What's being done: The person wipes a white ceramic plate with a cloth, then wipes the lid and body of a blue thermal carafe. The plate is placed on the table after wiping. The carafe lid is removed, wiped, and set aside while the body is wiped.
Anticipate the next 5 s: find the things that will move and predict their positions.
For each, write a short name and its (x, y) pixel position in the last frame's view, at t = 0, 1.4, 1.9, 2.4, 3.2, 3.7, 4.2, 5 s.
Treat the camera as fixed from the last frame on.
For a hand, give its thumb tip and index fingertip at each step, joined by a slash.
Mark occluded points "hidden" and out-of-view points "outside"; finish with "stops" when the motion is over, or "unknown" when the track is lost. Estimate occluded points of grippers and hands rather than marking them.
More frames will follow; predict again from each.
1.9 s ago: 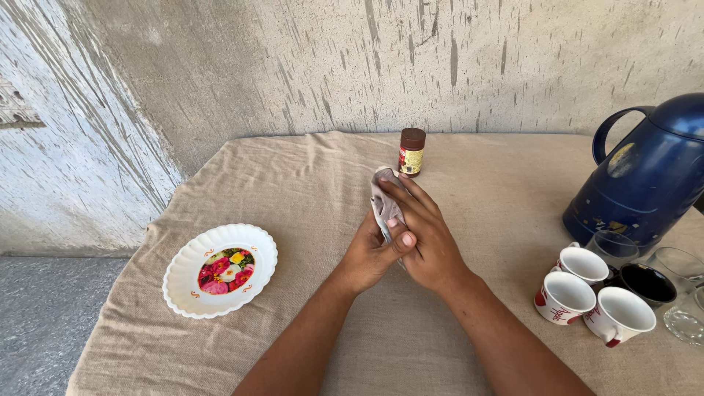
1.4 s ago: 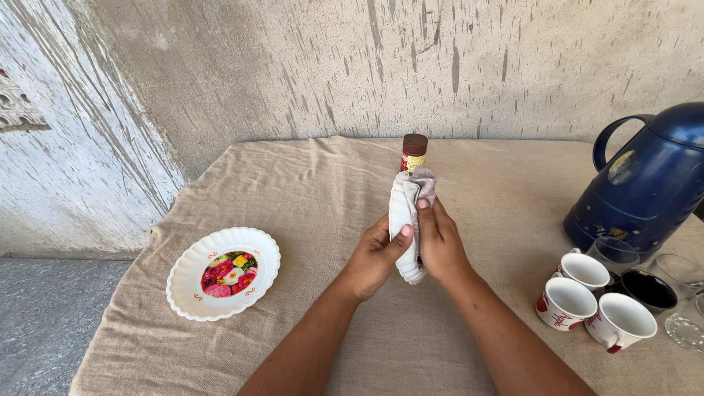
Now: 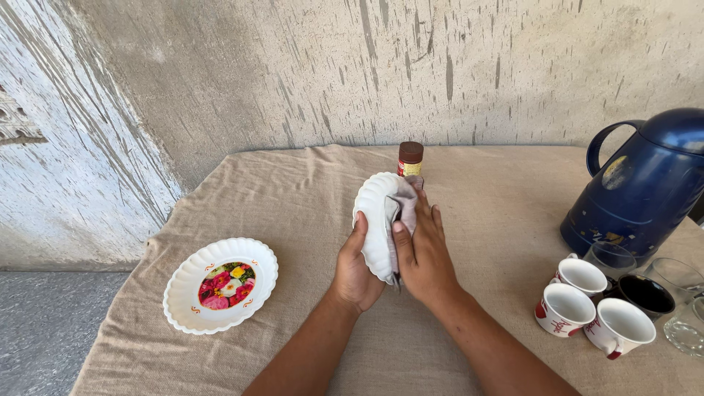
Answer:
white scalloped floral plate: (378, 225) (372, 213) (372, 215) (378, 223) (387, 229) (355, 218) (352, 209) (353, 210)
grey-purple cloth: (403, 211) (374, 217) (383, 218) (398, 212) (415, 209) (386, 223) (353, 239) (359, 232)
left hand: (356, 209)/(397, 200) (345, 210)/(381, 200) (348, 213)/(385, 202) (357, 210)/(394, 201) (356, 211)/(394, 201) (311, 208)/(351, 189) (304, 209)/(342, 189) (307, 210)/(345, 193)
right hand: (399, 223)/(408, 188) (368, 249)/(387, 199) (367, 254)/(397, 193) (386, 230)/(403, 189) (406, 219)/(417, 188) (368, 242)/(393, 202) (341, 280)/(353, 222) (357, 255)/(354, 221)

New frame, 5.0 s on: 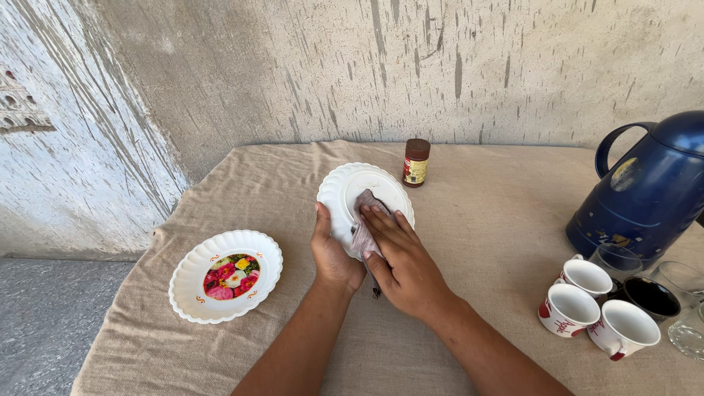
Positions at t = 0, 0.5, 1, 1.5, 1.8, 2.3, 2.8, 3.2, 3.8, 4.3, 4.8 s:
white scalloped floral plate: (361, 207) (366, 215) (372, 216) (368, 209) (376, 214) (378, 207) (369, 208) (403, 209) (389, 202) (407, 216) (410, 211)
grey-purple cloth: (366, 229) (389, 221) (392, 217) (373, 224) (394, 214) (383, 220) (377, 221) (420, 199) (388, 219) (417, 204) (384, 210)
left hand: (315, 205)/(352, 189) (333, 204)/(370, 190) (341, 205)/(376, 192) (330, 203)/(367, 190) (350, 205)/(384, 196) (354, 205)/(388, 200) (331, 203)/(380, 195) (388, 212)/(416, 210) (373, 212)/(398, 210) (405, 220)/(430, 222) (357, 206)/(399, 201)
right hand: (364, 251)/(362, 218) (387, 233)/(395, 197) (390, 228)/(399, 195) (371, 243)/(375, 208) (392, 226)/(401, 192) (381, 233)/(391, 193) (372, 244)/(384, 205) (414, 216)/(424, 177) (387, 236)/(395, 190) (424, 212)/(418, 182) (386, 235)/(384, 191)

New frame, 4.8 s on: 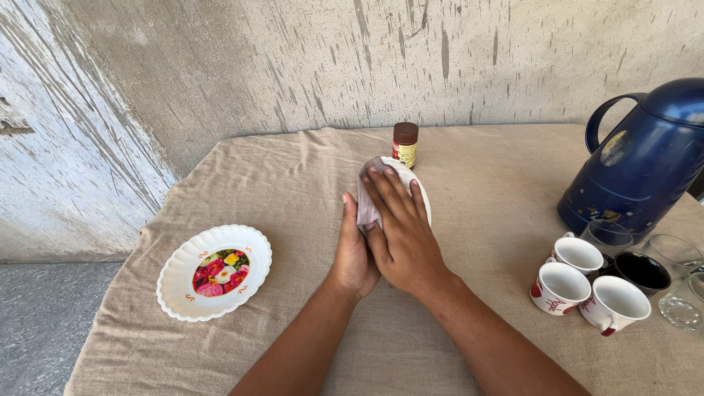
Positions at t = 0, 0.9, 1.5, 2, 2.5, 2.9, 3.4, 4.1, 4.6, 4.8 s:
white scalloped floral plate: (398, 198) (374, 212) (322, 195) (346, 198) (375, 201) (353, 194) (365, 189) (369, 190) (375, 196) (371, 198)
grey-purple cloth: (371, 198) (410, 197) (362, 223) (336, 221) (376, 209) (357, 220) (373, 217) (378, 216) (378, 215) (370, 217)
left hand: (342, 196)/(387, 188) (320, 191)/(369, 177) (274, 200)/(305, 171) (300, 201)/(343, 190) (347, 200)/(382, 187) (310, 195)/(347, 177) (335, 192)/(371, 181) (345, 195)/(379, 190) (350, 196)/(383, 191) (343, 195)/(375, 186)
right hand: (373, 224)/(370, 179) (412, 193)/(413, 176) (361, 234)/(369, 195) (341, 255)/(332, 215) (377, 213)/(395, 172) (355, 238)/(357, 198) (377, 221)/(386, 176) (374, 225)/(390, 177) (371, 227)/(384, 178) (365, 232)/(374, 184)

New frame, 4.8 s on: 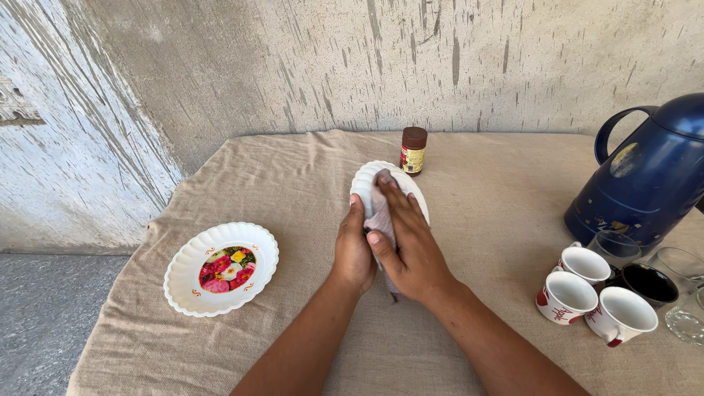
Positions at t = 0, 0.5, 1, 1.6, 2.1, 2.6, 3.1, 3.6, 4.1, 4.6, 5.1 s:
white scalloped floral plate: (378, 200) (384, 203) (366, 194) (379, 205) (393, 237) (396, 231) (366, 216) (379, 235) (385, 237) (383, 235) (351, 217)
grey-purple cloth: (378, 219) (392, 217) (373, 227) (414, 221) (402, 201) (443, 211) (410, 220) (408, 221) (396, 195) (393, 188) (374, 231)
left hand: (351, 196)/(382, 189) (362, 200)/(395, 196) (322, 193)/(360, 180) (332, 196)/(366, 184) (374, 203)/(401, 208) (357, 197)/(378, 213) (316, 192)/(348, 200) (340, 202)/(368, 180) (348, 202)/(372, 178) (344, 207)/(365, 176) (307, 206)/(319, 173)
right hand: (373, 234)/(382, 186) (385, 215)/(415, 172) (363, 239)/(383, 189) (417, 197)/(414, 196) (396, 209)/(399, 174) (441, 187)/(428, 195) (404, 209)/(397, 209) (413, 200)/(408, 190) (370, 231)/(373, 197) (370, 236)/(374, 199) (362, 277)/(368, 266)

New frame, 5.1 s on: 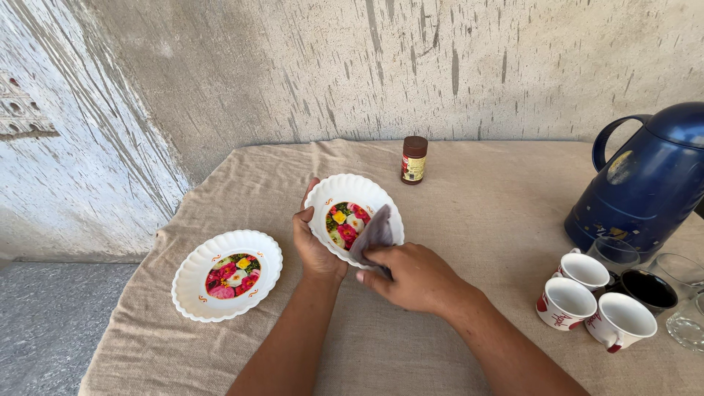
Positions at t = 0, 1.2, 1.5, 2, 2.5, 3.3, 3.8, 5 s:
white scalloped floral plate: (352, 221) (366, 207) (383, 209) (377, 211) (251, 254) (234, 275) stops
grey-purple cloth: (375, 234) (448, 239) stops
left hand: (309, 210)/(321, 179) (318, 210)/(320, 183) (334, 208)/(332, 183) (324, 206)/(327, 188) (191, 263)/(193, 247) (194, 279)/(174, 263) (283, 244)/(264, 215) (568, 204)/(553, 157)
right hand: (363, 279)/(369, 269) (446, 200)/(443, 188) (430, 200)/(425, 183) (427, 199)/(417, 180) (294, 227)/(288, 216) (265, 250)/(270, 234) (310, 241)/(311, 212) (583, 194)/(597, 169)

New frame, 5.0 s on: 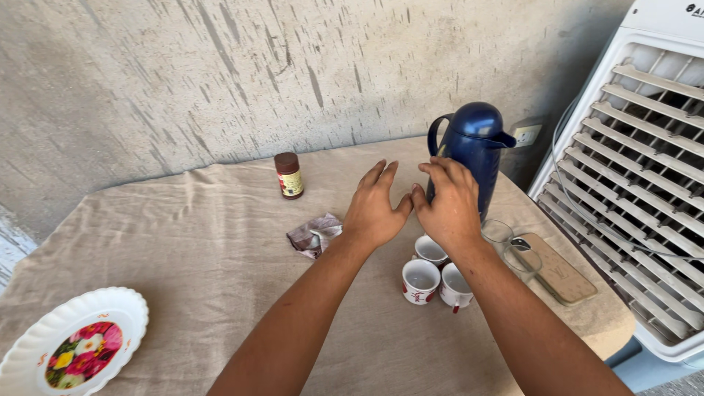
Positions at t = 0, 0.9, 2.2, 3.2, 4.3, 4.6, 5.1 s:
blue thermal carafe: (473, 171) (465, 176) (284, 231) (298, 242) (285, 251) (287, 246) (291, 251)
blue domed carafe lid: (477, 119) (477, 119) (275, 170) (292, 176) (277, 179) (281, 175) (282, 176)
left hand: (408, 198)/(392, 160) (445, 180)/(440, 137) (257, 232)/(239, 199) (268, 242)/(248, 213) (272, 198)/(230, 155) (294, 190)/(275, 149) (311, 196)/(269, 153)
right hand: (415, 188)/(421, 166) (445, 176)/(494, 155) (257, 239)/(298, 198) (346, 225)/(343, 215) (302, 197)/(316, 156) (284, 210)/(317, 156) (280, 225)/(330, 158)

